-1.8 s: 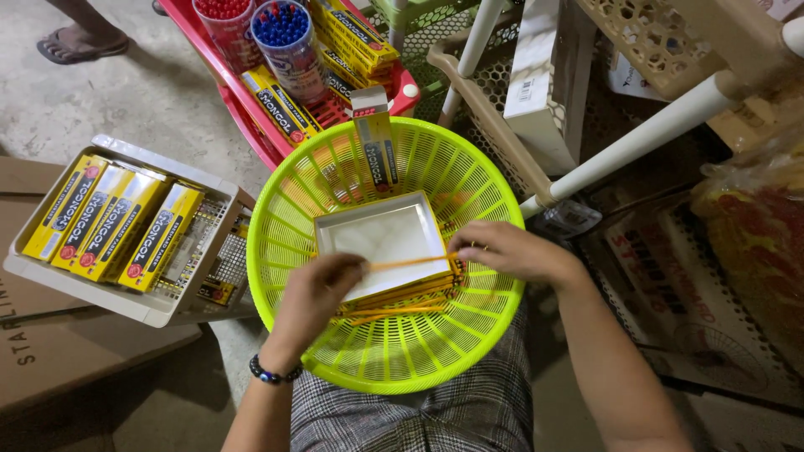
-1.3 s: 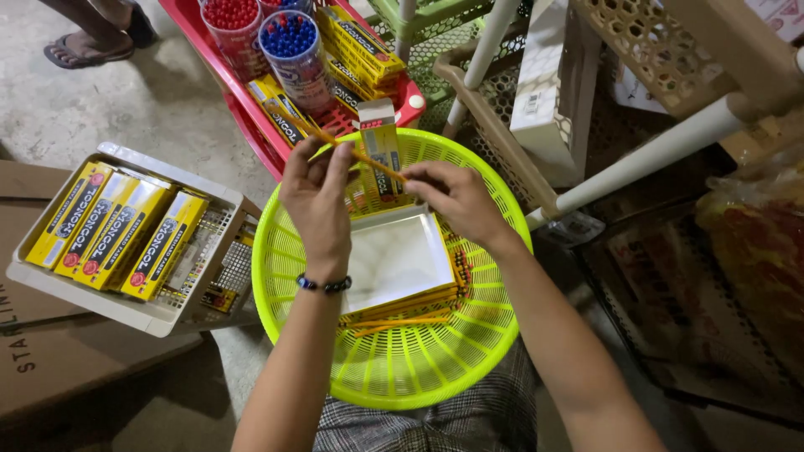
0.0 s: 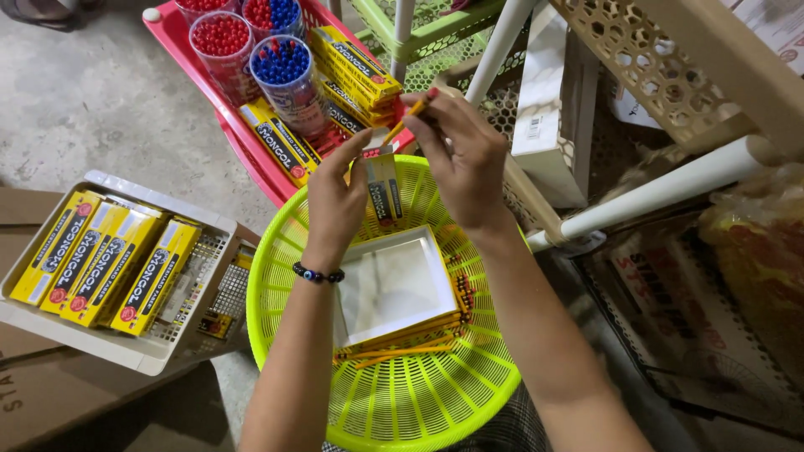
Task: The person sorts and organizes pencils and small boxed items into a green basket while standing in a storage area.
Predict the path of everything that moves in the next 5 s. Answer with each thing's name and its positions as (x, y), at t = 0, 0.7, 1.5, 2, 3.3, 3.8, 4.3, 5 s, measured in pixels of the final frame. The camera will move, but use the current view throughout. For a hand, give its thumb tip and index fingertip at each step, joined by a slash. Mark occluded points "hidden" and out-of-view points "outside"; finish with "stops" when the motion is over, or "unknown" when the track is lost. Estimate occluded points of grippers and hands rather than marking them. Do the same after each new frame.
yellow Mongol pencil box: (383, 185) (385, 186) (389, 185) (397, 187) (411, 209) (417, 218) stops
yellow pencil with red eraser: (402, 123) (376, 109) (382, 124) hidden hidden hidden hidden hidden
left hand: (364, 159)/(365, 130) (371, 120)/(361, 65) (370, 149)/(377, 102) (383, 165)/(388, 121) (401, 247)/(403, 212) (411, 259)/(412, 221) stops
right hand: (408, 114)/(407, 96) (378, 119)/(379, 98) (388, 133)/(393, 109) (406, 130)/(412, 107) (425, 210)/(418, 188) (447, 216)/(464, 193) (430, 229)/(430, 218) (426, 228)/(428, 215)

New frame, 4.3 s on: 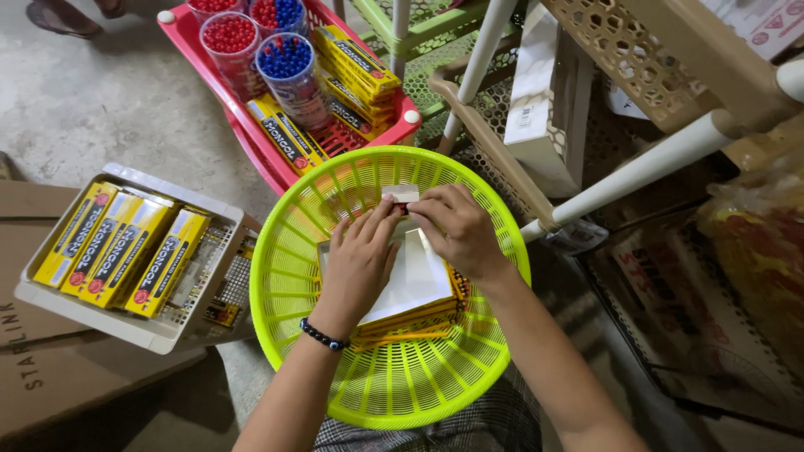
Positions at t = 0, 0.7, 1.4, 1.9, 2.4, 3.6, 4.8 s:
yellow Mongol pencil box: (401, 207) (397, 209) (401, 208) (402, 210) (402, 212) (404, 176) (404, 176)
left hand: (397, 248)/(397, 210) (396, 249)/(394, 210) (400, 251)/(398, 212) (400, 251)/(396, 213) (402, 253)/(400, 216) (410, 293)/(402, 292) (394, 328)/(391, 327)
right hand: (415, 216)/(414, 206) (410, 216)/(412, 203) (414, 217)/(412, 208) (415, 209)/(423, 198) (411, 215)/(423, 197) (413, 196)/(424, 153) (421, 338)/(419, 332)

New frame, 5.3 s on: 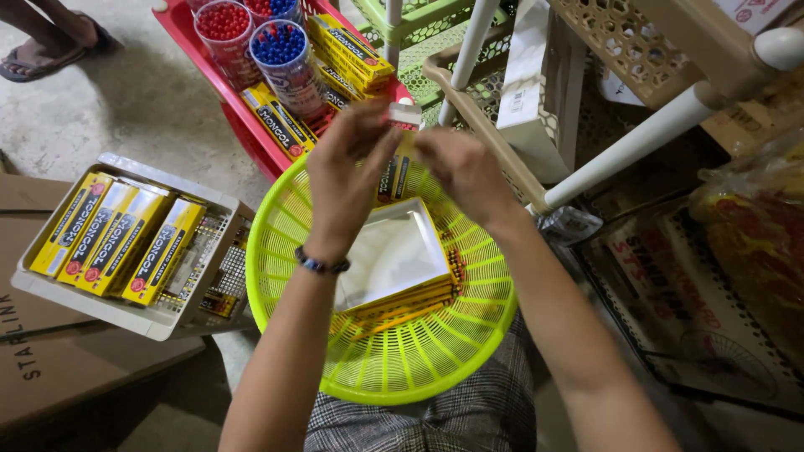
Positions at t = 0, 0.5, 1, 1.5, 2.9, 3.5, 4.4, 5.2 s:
yellow pencil with red eraser: (407, 138) (441, 82) (438, 88) (444, 122) (464, 160) (445, 169) (409, 167) hidden
left hand: (398, 132)/(389, 114) (411, 128)/(414, 119) (404, 162)/(408, 141) (401, 186)/(403, 163) (407, 204)/(407, 170) (409, 205)/(401, 174) (404, 206)/(398, 170) (404, 205)/(396, 167)
right hand: (417, 163)/(413, 152) (431, 95)/(437, 70) (430, 102)/(435, 76) (430, 136)/(437, 114) (454, 168)/(469, 137) (434, 171)/(442, 148) (417, 171)/(423, 145) (412, 176)/(409, 164)

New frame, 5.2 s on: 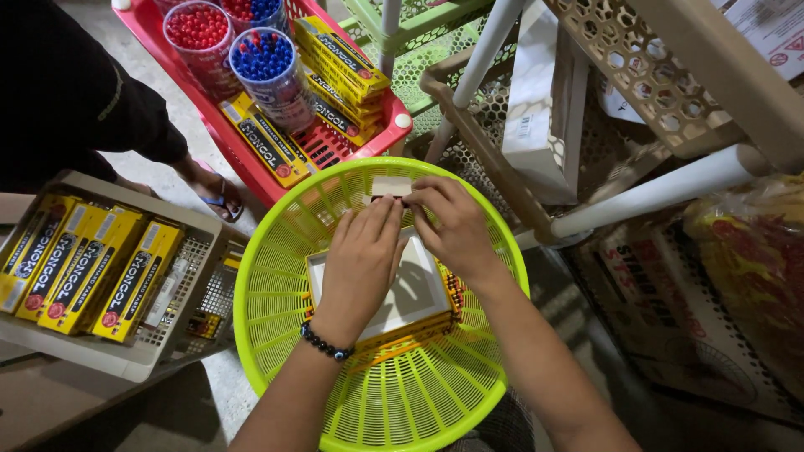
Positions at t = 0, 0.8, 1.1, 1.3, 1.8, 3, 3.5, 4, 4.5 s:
yellow Mongol pencil box: (392, 198) (392, 205) (376, 207) (378, 209) (385, 191) (394, 181) (394, 181) (395, 195) (394, 189)
yellow pencil with red eraser: hidden hidden hidden hidden hidden (416, 335) (426, 275) (442, 125) (430, 105)
left hand: (405, 241)/(397, 201) (373, 213)/(364, 193) (358, 208)/(351, 197) (359, 209)/(351, 198) (383, 217)/(367, 172) (395, 365)/(395, 362) (408, 293)/(406, 286) (427, 142)/(422, 122) (414, 138)/(411, 123)
right hand: (413, 210)/(411, 198) (407, 212)/(425, 176) (402, 218)/(406, 186) (402, 217)/(406, 186) (411, 198)/(415, 164) (421, 342)/(415, 337) (449, 259)/(447, 250) (438, 135)/(448, 112) (423, 126)/(439, 87)

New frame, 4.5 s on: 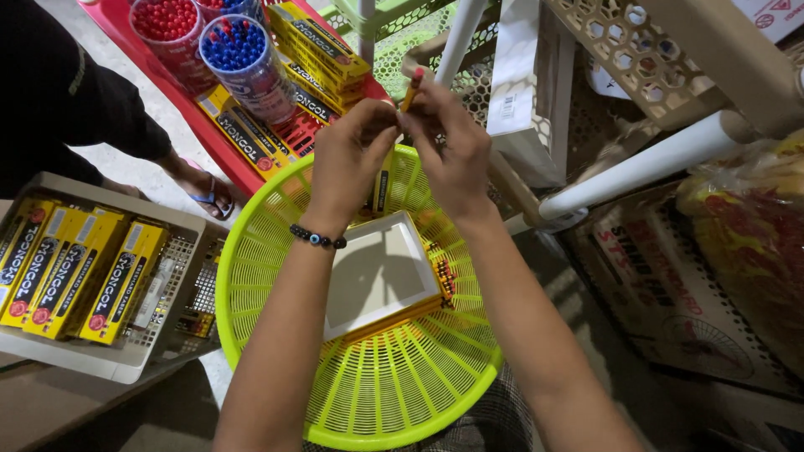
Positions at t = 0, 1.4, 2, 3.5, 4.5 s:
yellow Mongol pencil box: (381, 183) (381, 196) (385, 201) (372, 173) (372, 173)
yellow pencil with red eraser: (410, 95) (388, 193) (376, 201) hidden hidden
left hand: (396, 130)/(392, 115) (368, 209)/(370, 191) (373, 213)/(366, 182) (382, 314)/(382, 315) (373, 339)/(373, 341)
right hand: (404, 116)/(417, 77) (405, 194)/(415, 169) (390, 197)/(391, 188) (422, 295)/(417, 302) (433, 332)/(427, 315)

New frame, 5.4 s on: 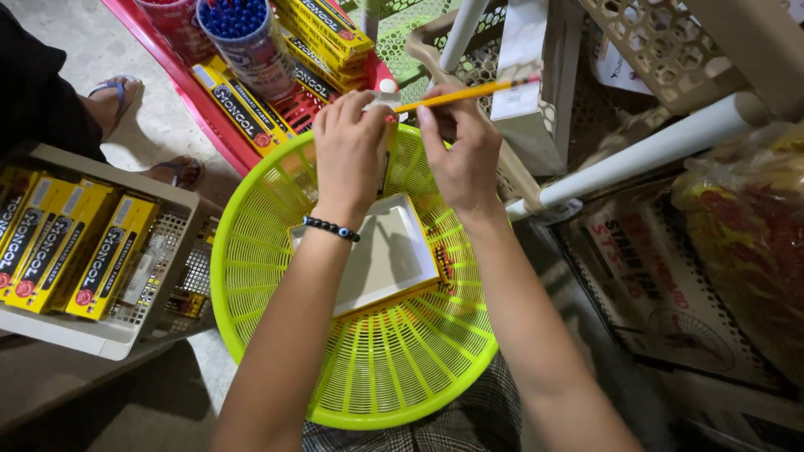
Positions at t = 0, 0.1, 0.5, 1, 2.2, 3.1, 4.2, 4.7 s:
yellow Mongol pencil box: (384, 148) (387, 149) (388, 145) (389, 142) (388, 148) (377, 159) (156, 232) (166, 264)
yellow pencil with red eraser: (462, 94) (462, 103) (457, 106) (435, 74) (401, 121) hidden hidden hidden
left hand: (392, 125)/(387, 113) (391, 130)/(388, 115) (393, 135)/(392, 115) (393, 148)/(393, 124) (391, 157)/(388, 131) (364, 157)/(342, 130) (149, 304)/(87, 285) (157, 315)/(117, 302)
right hand: (423, 109)/(429, 97) (425, 110)/(432, 99) (426, 114)/(430, 103) (413, 107)/(419, 95) (415, 120)/(415, 92) (395, 154)/(409, 118) (181, 164)/(181, 152) (183, 213)/(187, 213)

